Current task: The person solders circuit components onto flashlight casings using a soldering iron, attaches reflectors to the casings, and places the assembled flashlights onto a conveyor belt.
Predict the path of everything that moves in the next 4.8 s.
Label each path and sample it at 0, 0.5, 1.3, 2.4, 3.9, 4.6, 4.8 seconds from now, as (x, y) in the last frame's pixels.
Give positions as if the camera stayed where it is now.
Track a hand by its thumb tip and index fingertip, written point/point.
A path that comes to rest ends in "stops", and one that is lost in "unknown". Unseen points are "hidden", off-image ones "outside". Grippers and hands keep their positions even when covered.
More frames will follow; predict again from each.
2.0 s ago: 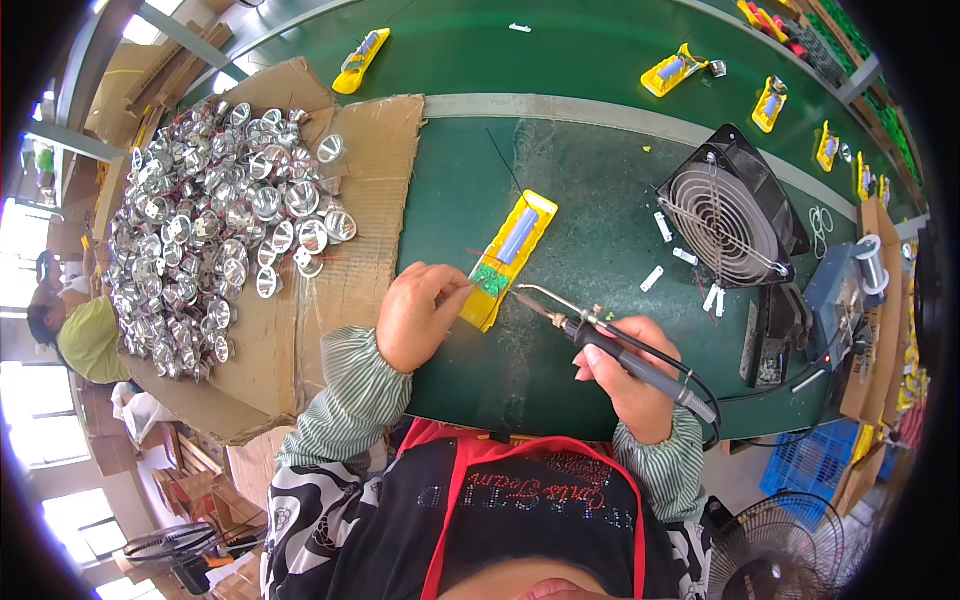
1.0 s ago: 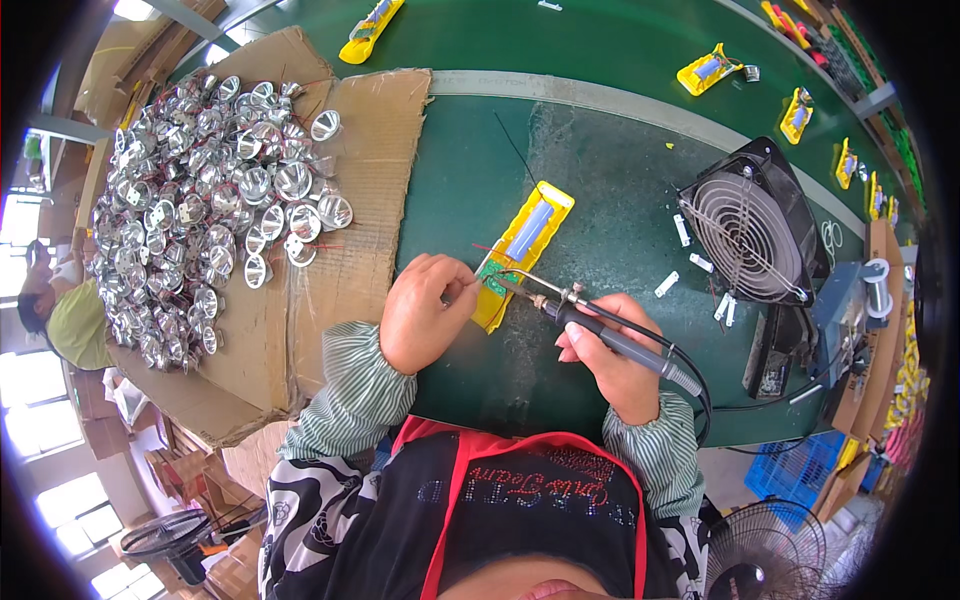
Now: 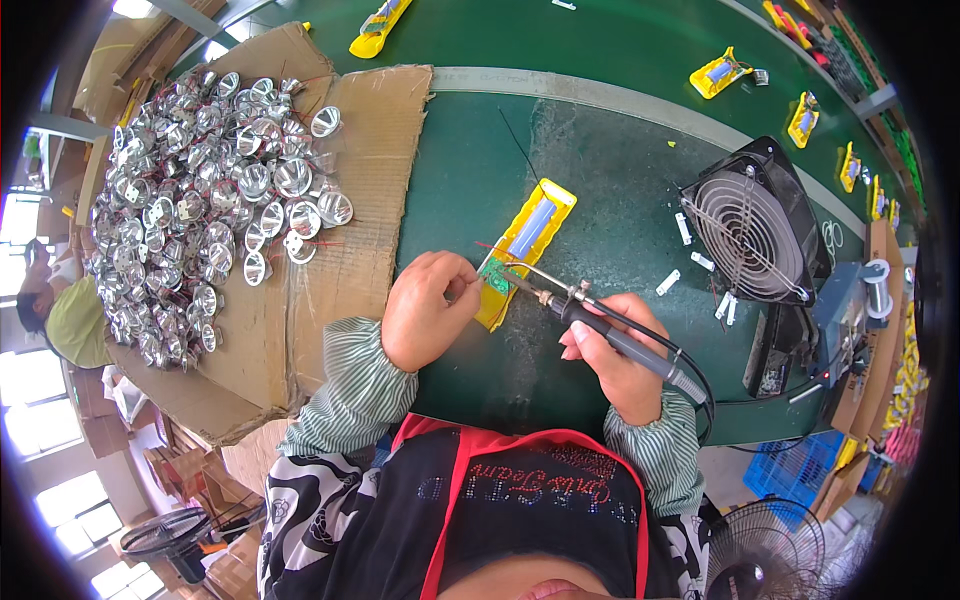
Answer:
soldering iron with solder feed tube: (615, 337) (627, 347) (619, 345) (692, 361) (625, 367) (626, 366) (646, 371)
yellow flashlight casing: (523, 250) (523, 250) (523, 250) (519, 258) (498, 288) stops
silver reflector with wires: (449, 292) (450, 295) (456, 302) (459, 338) (568, 343) stops
left hand: (470, 289)/(467, 284) (472, 289)/(467, 281) (477, 295)/(470, 292) (487, 248)/(535, 249) (490, 295)/(485, 291) stops
right hand: (576, 330)/(585, 313) (591, 338)/(600, 319) (580, 335)/(587, 321) (672, 348)/(680, 333) (587, 356)/(593, 341) (586, 355)/(594, 342) (605, 360)/(614, 343)

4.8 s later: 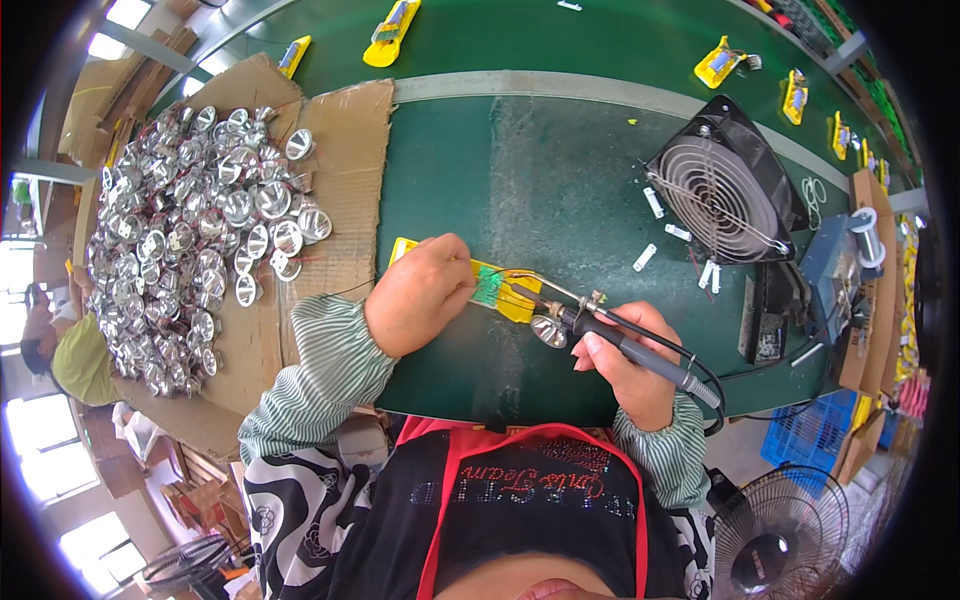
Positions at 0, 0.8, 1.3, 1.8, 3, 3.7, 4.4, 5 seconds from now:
soldering iron with solder feed tube: (629, 346) (679, 339) (691, 326) (671, 300) (662, 350) (657, 375) (607, 354) (606, 355)
yellow flashlight casing: (471, 280) (502, 297) (563, 81) (666, 38) stops
yellow flashlight casing: (391, 31) (391, 31) (391, 31) (391, 31) (510, 273) stops
silver reflector with wires: (549, 330) (573, 341) (636, 98) (699, 22) stops
left hand: (466, 292)/(463, 286) (433, 276)/(443, 245) (514, 122)/(490, 101) (560, 6)/outside (488, 296)/(482, 236) (325, 191)/(326, 183) (469, 314)/(465, 312) (472, 312)/(467, 313)
right hand: (586, 340)/(593, 323) (649, 333)/(659, 315) (664, 310)/(673, 297) (645, 286)/(647, 274) (644, 349)/(653, 333) (626, 373)/(641, 352) (572, 349)/(578, 335) (568, 350)/(574, 334)

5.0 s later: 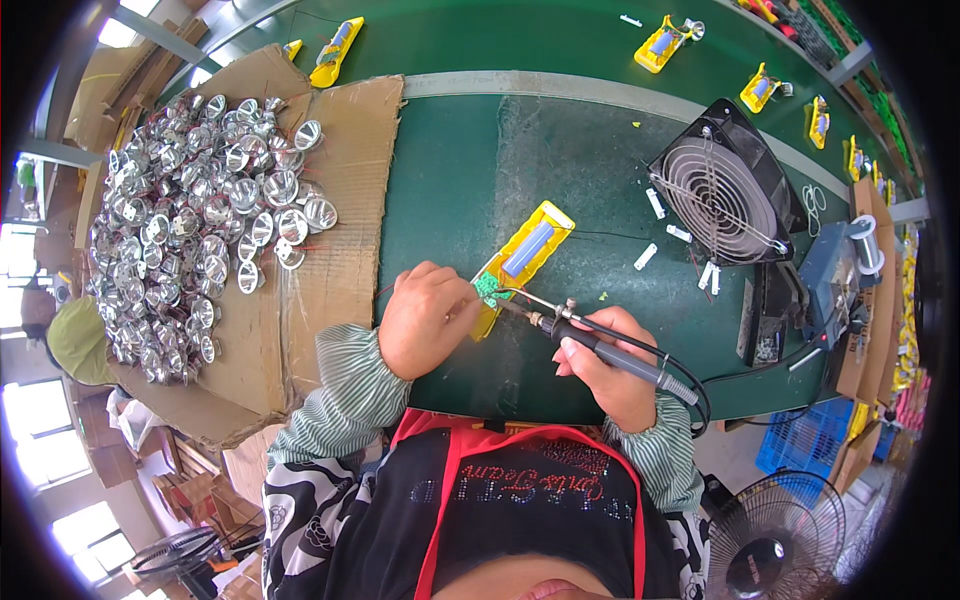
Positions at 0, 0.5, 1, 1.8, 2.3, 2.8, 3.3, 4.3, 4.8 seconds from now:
soldering iron with solder feed tube: (606, 351) (615, 352) (633, 358) (609, 348) (602, 343) (623, 350) (668, 344) (702, 346) (654, 357)
yellow flashlight casing: (518, 265) (518, 265) (518, 265) (518, 265) (518, 265) (518, 265) (518, 265) (483, 264) (487, 265)
silver reflector with wires: hidden (445, 315) (441, 317) (451, 309) (450, 309) (443, 307) (550, 319) stops
left hand: (473, 306)/(468, 307) (465, 305)/(457, 309) (434, 288)/(430, 261) (469, 299)/(466, 295) (469, 304)/(463, 299) (454, 306)/(450, 299) (438, 306)/(442, 293) (472, 277)/(464, 250) (483, 262)/(479, 258)
right hand: (568, 345)/(574, 330) (577, 344)/(583, 326) (595, 353)/(602, 333) (573, 340)/(579, 324) (565, 337)/(571, 322) (585, 346)/(593, 325) (633, 339)/(644, 312) (689, 350)/(708, 325) (632, 357)/(643, 336)

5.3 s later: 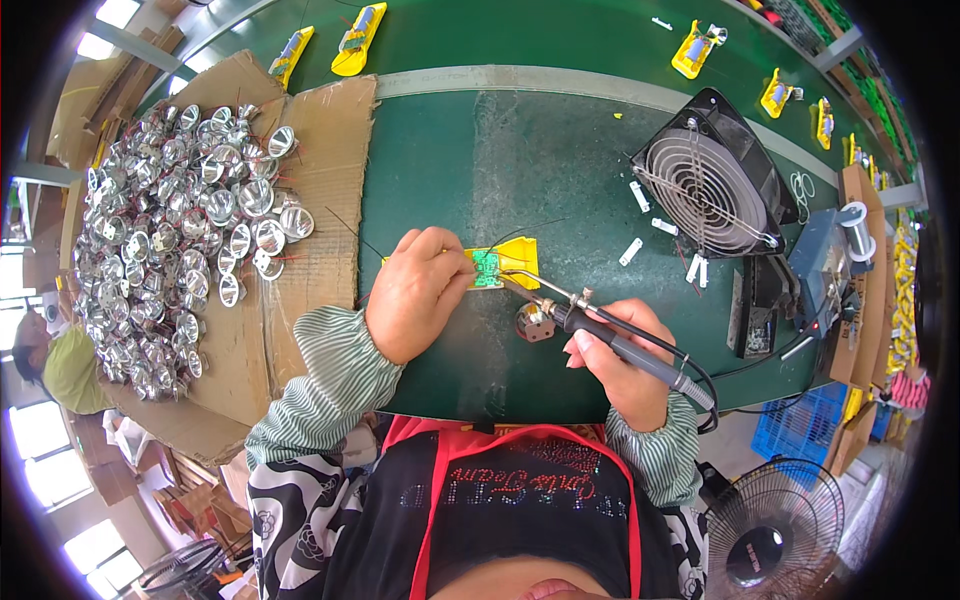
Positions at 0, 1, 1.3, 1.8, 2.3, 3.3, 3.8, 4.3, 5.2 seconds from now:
soldering iron with solder feed tube: (618, 343) (618, 330) (639, 337) (645, 350) (650, 344) (655, 304) (656, 323) (668, 348) (636, 346)
yellow flashlight casing: (468, 267) (468, 266) (469, 267) (472, 272) (466, 274) (622, 12) stops
yellow flashlight casing: (358, 37) (358, 37) (358, 37) (358, 37) (358, 37) (358, 37) (435, 14) (491, 243) (478, 259)
left hand: (467, 278)/(465, 271) (468, 281)/(469, 274) (466, 278)/(464, 272) (464, 271)/(460, 266) (417, 288)/(428, 246) (437, 17)/outside (392, 53)/(381, 6) (465, 297)/(464, 218) (288, 169)/(294, 169)
right hand: (581, 337)/(588, 319) (578, 325)/(587, 307) (605, 328)/(615, 313) (613, 337)/(619, 324) (622, 334)/(630, 322) (624, 288)/(626, 277) (626, 303)/(626, 290) (639, 334)/(647, 322) (600, 340)/(608, 323)

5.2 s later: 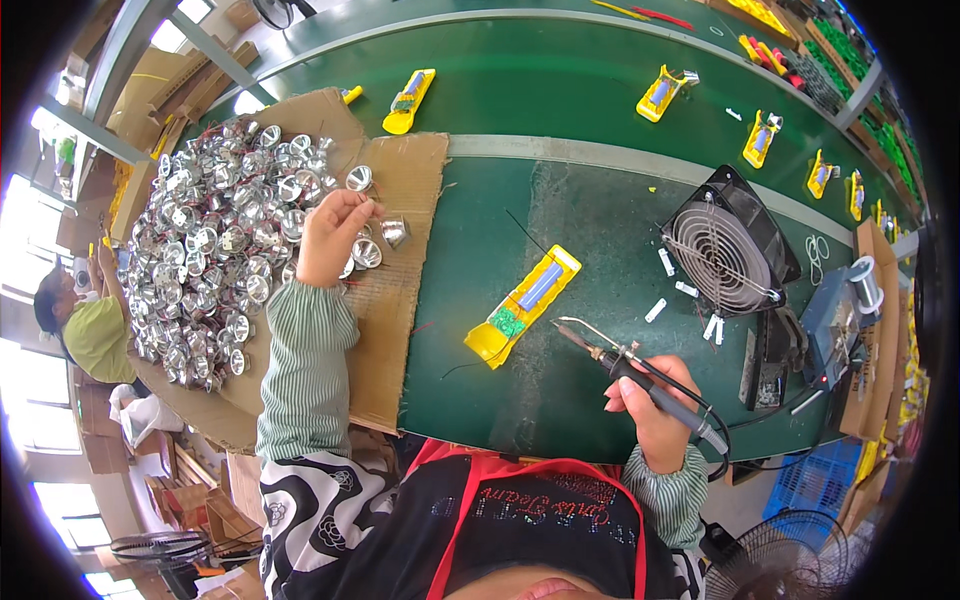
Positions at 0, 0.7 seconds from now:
soldering iron with solder feed tube: (654, 388) (612, 378)
silver reflector with wires: (393, 232) (466, 341)
left hand: (367, 204)/(371, 205) (486, 338)/(481, 337)
right hand: (623, 382)/(631, 368) (578, 372)/(584, 360)

